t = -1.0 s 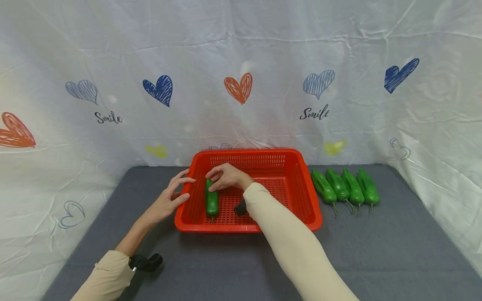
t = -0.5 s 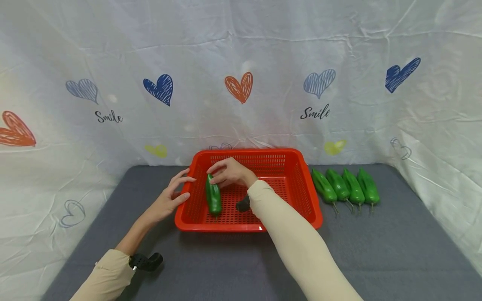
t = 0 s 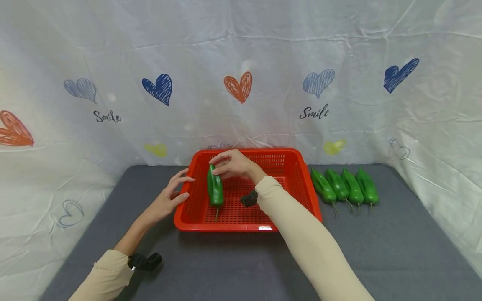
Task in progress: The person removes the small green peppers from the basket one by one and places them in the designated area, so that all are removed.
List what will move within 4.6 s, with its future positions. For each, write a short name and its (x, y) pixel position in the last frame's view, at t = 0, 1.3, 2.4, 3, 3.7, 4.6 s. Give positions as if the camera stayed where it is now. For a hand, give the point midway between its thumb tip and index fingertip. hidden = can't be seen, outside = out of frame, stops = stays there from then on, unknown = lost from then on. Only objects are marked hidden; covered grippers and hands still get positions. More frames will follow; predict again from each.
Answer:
small green pepper: (215, 187) (247, 173) (296, 177) (325, 183) (355, 190) (381, 191)
right hand: (210, 168) (242, 152) (294, 154) (322, 160) (353, 168) (381, 172)

